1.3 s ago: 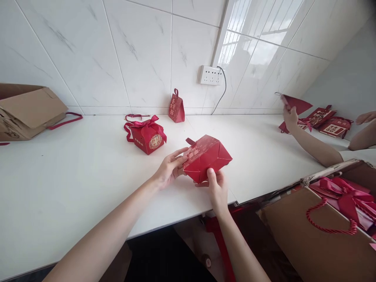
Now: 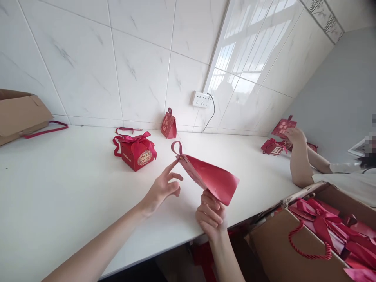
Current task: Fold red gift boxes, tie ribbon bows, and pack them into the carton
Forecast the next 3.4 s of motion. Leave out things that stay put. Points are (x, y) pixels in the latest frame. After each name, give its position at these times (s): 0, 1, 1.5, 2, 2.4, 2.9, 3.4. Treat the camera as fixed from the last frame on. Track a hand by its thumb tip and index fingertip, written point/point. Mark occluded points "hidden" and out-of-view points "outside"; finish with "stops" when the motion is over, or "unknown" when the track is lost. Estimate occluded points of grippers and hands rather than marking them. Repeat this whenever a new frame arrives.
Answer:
red tapered gift box with loop tab: (211, 179) (187, 162) (234, 149) (220, 128) stops
red tapered gift box with loop tab: (169, 125) (169, 125) (169, 125) (169, 125) (165, 127) (167, 137) (158, 161)
left hand: (180, 180)/(179, 160) (181, 189)/(188, 177) (179, 195)/(187, 196) (178, 191)/(187, 191) (175, 190)/(183, 190) (167, 174)/(152, 153) (163, 168)/(145, 146)
right hand: (215, 198)/(218, 205) (202, 167)/(198, 165) (246, 156)/(244, 152) (220, 122)/(218, 121) (168, 127)/(170, 128) (176, 141)/(171, 144) (173, 159)/(165, 166)

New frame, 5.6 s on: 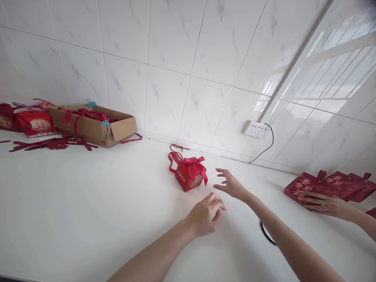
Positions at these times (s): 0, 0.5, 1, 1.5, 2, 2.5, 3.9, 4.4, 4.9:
red gift box with ribbon bow: (190, 173) (182, 181) (197, 183) (207, 188) (211, 192) (211, 193) (212, 194) (208, 195) (218, 186)
left hand: (218, 214)/(225, 211) (213, 207)/(221, 212) (216, 218)/(222, 226) (199, 179)/(196, 179) (199, 186)/(197, 188) (198, 187)/(196, 195) (198, 183)/(193, 196) (195, 179)/(191, 189) (191, 175)/(197, 177)
right hand: (223, 184)/(224, 172) (197, 193)/(193, 174) (199, 195)/(211, 168) (204, 203)/(219, 170) (222, 195)/(222, 186) (224, 188)/(216, 199) (223, 184)/(222, 199) (220, 211)/(217, 177) (233, 178)/(221, 176)

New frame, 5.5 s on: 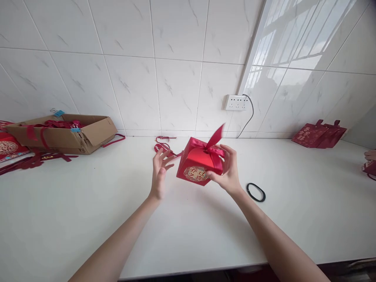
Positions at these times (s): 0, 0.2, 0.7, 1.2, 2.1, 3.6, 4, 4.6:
red gift box with ribbon bow: (200, 162) (192, 167) (193, 168) (192, 169) (194, 168) hidden hidden hidden
left hand: (164, 167)/(164, 149) (168, 168)/(167, 148) (188, 175)/(182, 154) (181, 170)/(180, 155) (161, 158)/(170, 158) unknown
right hand: (205, 172)/(219, 146) (197, 183)/(209, 156) (199, 182)/(199, 153) (196, 183)/(202, 151) (196, 175)/(211, 144) unknown

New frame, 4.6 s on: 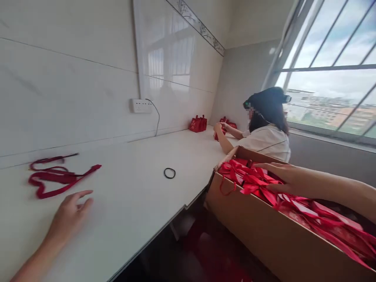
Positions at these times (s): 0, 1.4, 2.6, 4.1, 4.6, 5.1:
long red ribbon: (50, 185) (97, 186) (86, 200) (109, 224) (97, 220) (101, 211)
left hand: (108, 190)/(104, 188) (69, 199)/(60, 215) outside (84, 194)/(95, 193) (78, 192)/(83, 201) (83, 195)/(84, 203)
right hand: (268, 188)/(254, 168) (103, 173)/(119, 180) (86, 198)/(99, 201) (80, 203)/(89, 211) (84, 200)/(82, 204) (87, 207)/(91, 197)

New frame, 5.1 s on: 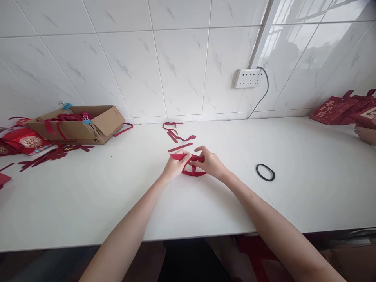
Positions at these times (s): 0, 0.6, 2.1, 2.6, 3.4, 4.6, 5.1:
long red ribbon: (193, 167) (196, 163) (190, 160) stops
left hand: (193, 153)/(191, 159) (196, 157)/(194, 162) (188, 147)/(188, 159) (188, 148)/(188, 158) (191, 155)/(194, 153) (196, 157)/(195, 159) (196, 154)/(192, 159)
right hand: (192, 162)/(194, 156) (202, 144)/(200, 147) (199, 147)/(199, 155) (192, 154)/(191, 155) (192, 157)/(190, 159) (194, 152)/(195, 155) (193, 153)/(197, 153)

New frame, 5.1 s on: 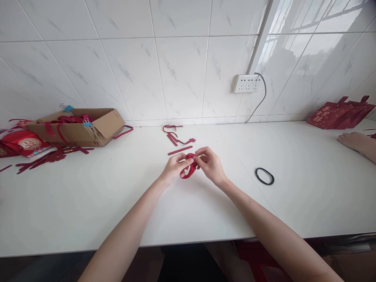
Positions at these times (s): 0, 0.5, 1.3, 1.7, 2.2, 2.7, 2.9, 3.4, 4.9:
long red ribbon: (190, 166) (190, 164) (193, 157) (190, 174) (191, 162) (200, 161) (198, 155) (206, 168) (232, 156)
short red handle strip: (180, 150) (180, 150) (180, 150) (180, 150) (180, 150) (180, 150) (180, 150) (180, 150) (194, 155)
left hand: (196, 158)/(192, 162) (187, 150)/(183, 159) (190, 159)/(182, 163) (192, 164)/(195, 161) (190, 159)/(189, 160) (187, 158)/(186, 161) (163, 146)/(168, 148) (176, 160)/(177, 160) (192, 161)/(192, 153)
right hand: (193, 156)/(196, 156) (205, 143)/(199, 157) (202, 159)/(197, 160) (202, 160)/(196, 160) (200, 157)/(199, 159) (216, 144)/(219, 151) (236, 137)/(233, 147) (215, 142)/(216, 151) (197, 151)/(197, 157)

